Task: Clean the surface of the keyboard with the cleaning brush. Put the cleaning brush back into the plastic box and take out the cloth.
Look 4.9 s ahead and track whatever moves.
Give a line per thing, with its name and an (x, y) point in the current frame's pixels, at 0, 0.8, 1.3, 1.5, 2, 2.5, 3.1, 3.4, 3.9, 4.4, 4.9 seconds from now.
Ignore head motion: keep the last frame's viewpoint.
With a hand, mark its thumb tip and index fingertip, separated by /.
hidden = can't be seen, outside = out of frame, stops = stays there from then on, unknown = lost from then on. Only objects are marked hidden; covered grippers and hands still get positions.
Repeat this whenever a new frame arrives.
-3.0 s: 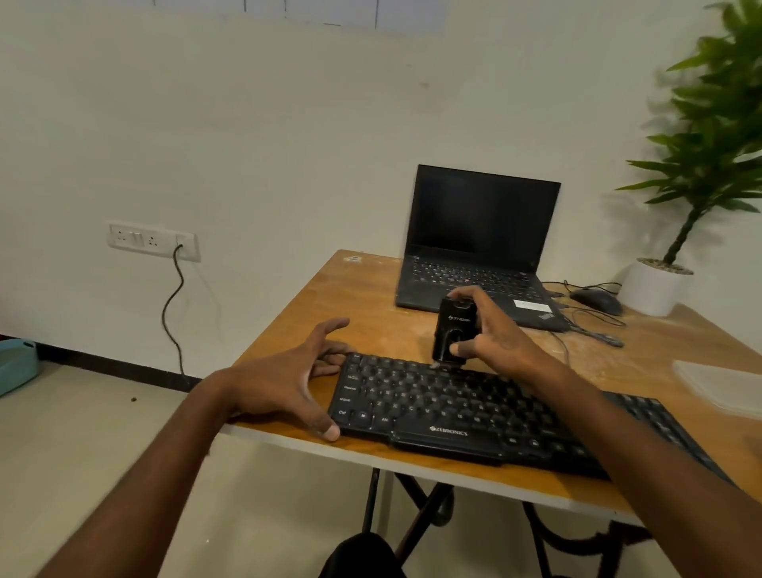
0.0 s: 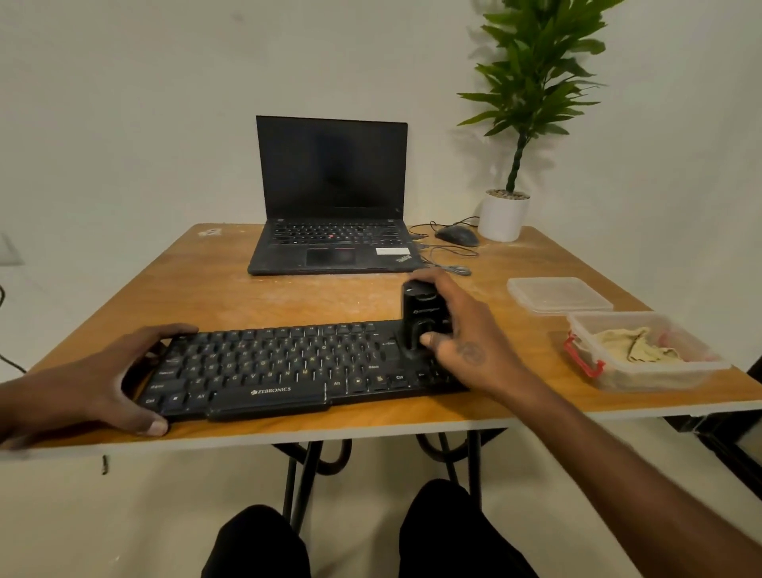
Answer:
black cleaning brush: (425, 316) (424, 298) (453, 274) (456, 254) (477, 218) (456, 234) (453, 247) (463, 252) (476, 260) (585, 283) (719, 376)
left hand: (149, 442)/(178, 328) (154, 438)/(189, 330) (387, 321)/(357, 220) (442, 303)/(422, 225) (449, 267)/(431, 199) (406, 257)/(405, 216) (409, 262)/(405, 227) (420, 264)/(417, 230) (433, 273)/(436, 242) (570, 312)/(538, 274) (734, 400)/(675, 341)
right hand: (427, 336)/(410, 277) (419, 316)/(420, 260) (441, 279)/(440, 274) (439, 261)/(464, 233) (449, 221)/(487, 200) (432, 236)/(472, 205) (436, 249)/(464, 225) (448, 255)/(468, 236) (459, 266)/(480, 243) (566, 285)/(584, 265) (709, 373)/(713, 370)

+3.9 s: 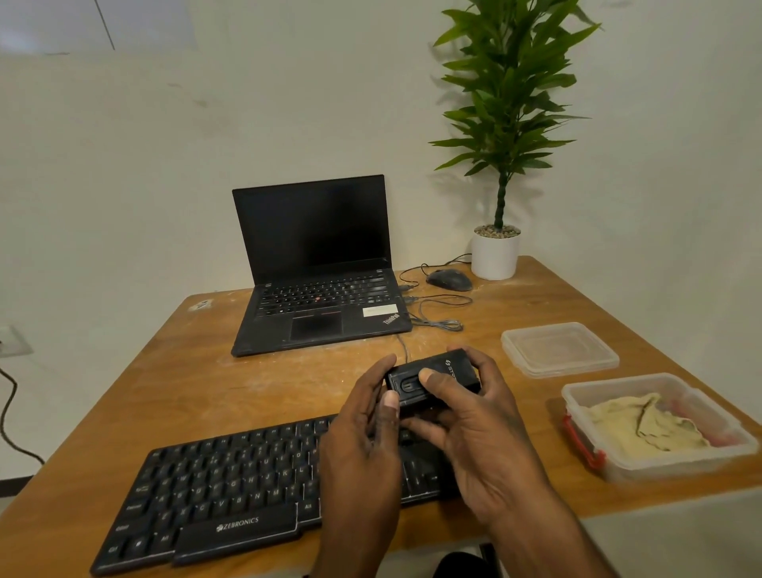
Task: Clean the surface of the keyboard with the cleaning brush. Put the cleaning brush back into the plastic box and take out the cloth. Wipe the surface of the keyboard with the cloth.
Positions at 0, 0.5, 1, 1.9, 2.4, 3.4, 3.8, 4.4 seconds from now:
black cleaning brush: (433, 380) (559, 400) (735, 499) (676, 468) (672, 474) stops
pale yellow cloth: (645, 425) (645, 425) (645, 425) (645, 425) (611, 405) (649, 362) (629, 350) (498, 367)
clear plastic box with red latches: (655, 428) (655, 428) (655, 428) (641, 405) (652, 410) stops
left hand: (392, 390)/(395, 350) (548, 431)/(513, 372) (755, 542)/(680, 448) (656, 469)/(630, 425) (601, 389)/(570, 364) (691, 307)/(689, 299) (625, 256)/(633, 246) (456, 311)/(481, 314)
right hand: (421, 377)/(447, 339) (543, 388)/(563, 359) (726, 484)/(734, 470) (678, 452)/(693, 449) (624, 373)/(654, 376) (661, 336)/(677, 299) (686, 335)/(649, 311) (476, 367)/(491, 335)

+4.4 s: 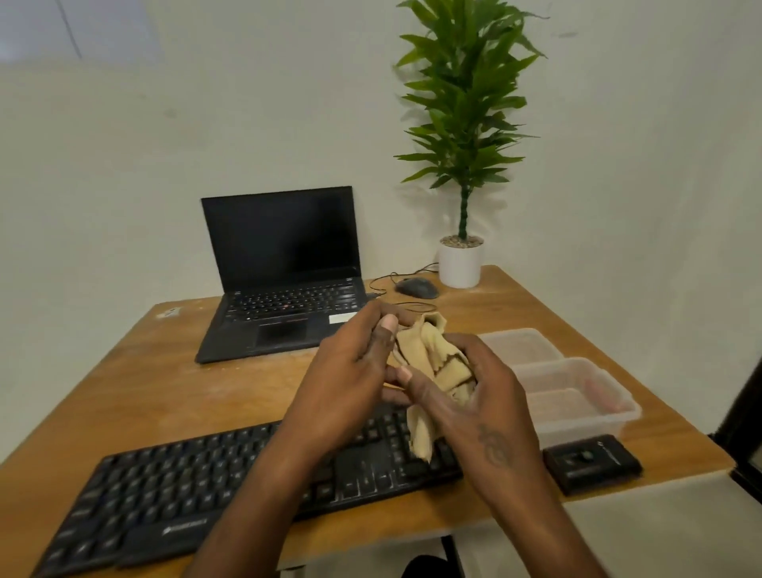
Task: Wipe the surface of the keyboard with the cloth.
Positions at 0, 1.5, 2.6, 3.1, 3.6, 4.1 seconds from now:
pale yellow cloth: (432, 367) (112, 459) (118, 469) (102, 486) (70, 502) (18, 523)
left hand: (391, 314)/(415, 317) outside/(86, 432) outside/(90, 431) stops
right hand: (406, 366)/(424, 336) (182, 439)/(143, 443) (196, 447)/(152, 447) (187, 468)/(141, 469) (153, 486)/(104, 486) (94, 505)/(49, 514)

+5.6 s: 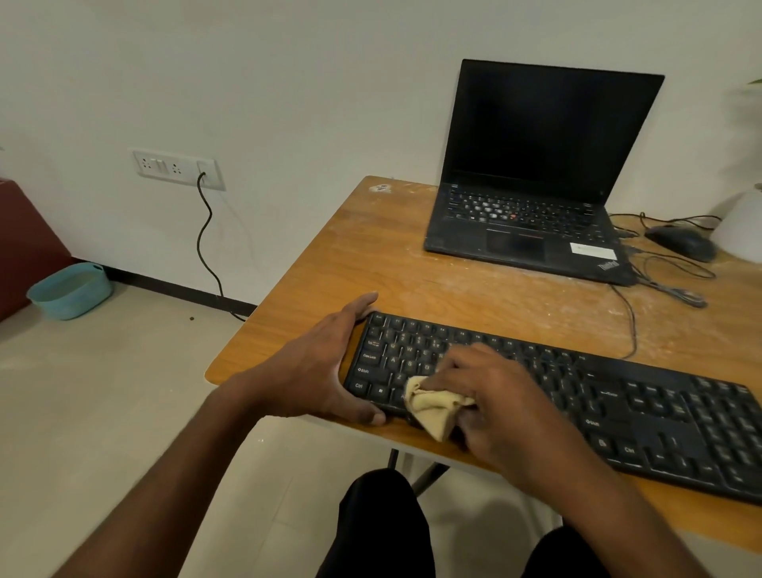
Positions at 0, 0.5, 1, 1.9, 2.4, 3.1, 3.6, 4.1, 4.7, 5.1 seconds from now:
pale yellow cloth: (436, 406) (485, 421) (495, 425) (435, 381) (507, 383) (462, 358) (497, 351) (469, 336) (486, 338) (431, 334)
right hand: (446, 405)/(405, 378) (506, 439)/(458, 405) (520, 451)/(474, 413) (449, 384)/(419, 357) (533, 394)/(491, 366) (472, 357)/(443, 339) (519, 357)/(479, 333) (486, 334)/(452, 320) (506, 335)/(469, 321) (446, 329)/(409, 317)

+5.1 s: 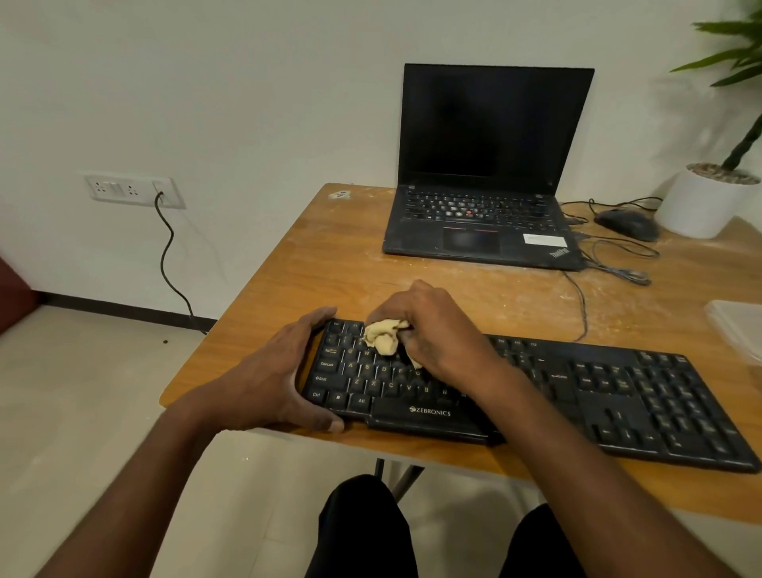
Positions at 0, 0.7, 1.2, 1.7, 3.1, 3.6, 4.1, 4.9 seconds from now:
pale yellow cloth: (386, 336) (405, 356) (390, 375) (387, 401) (465, 421) (484, 407) (524, 399) (453, 388)
right hand: (400, 329)/(363, 321) (416, 358)/(379, 338) (401, 376)/(362, 358) (402, 387)/(360, 369) (485, 436)/(443, 409) (500, 411)/(464, 380) (538, 406)/(494, 367) (461, 389)/(425, 369)

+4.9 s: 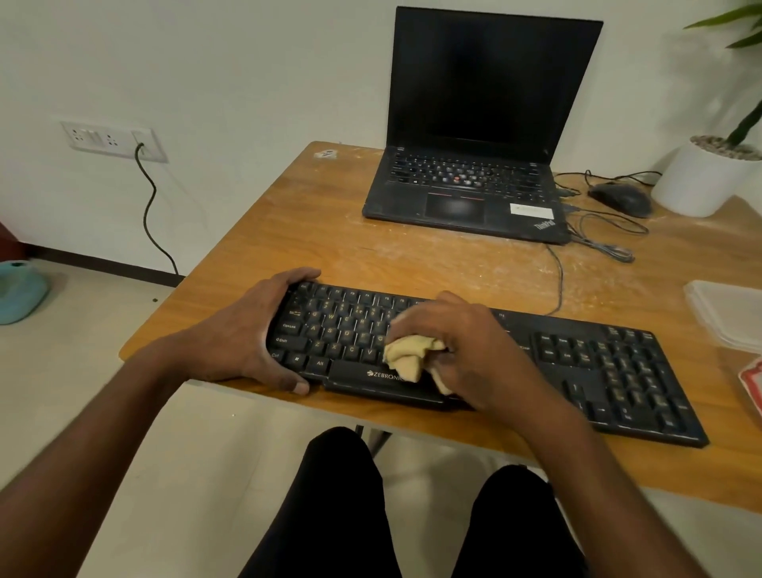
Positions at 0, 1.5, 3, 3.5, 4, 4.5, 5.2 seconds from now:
pale yellow cloth: (412, 355) (439, 319) (495, 314) (530, 335) (506, 340) (459, 343) (485, 355)
right hand: (421, 356)/(384, 335) (442, 317)/(419, 297) (494, 315)/(473, 293) (528, 341)/(505, 311) (498, 350)/(483, 319) (460, 349)/(436, 327) (487, 359)/(460, 332)

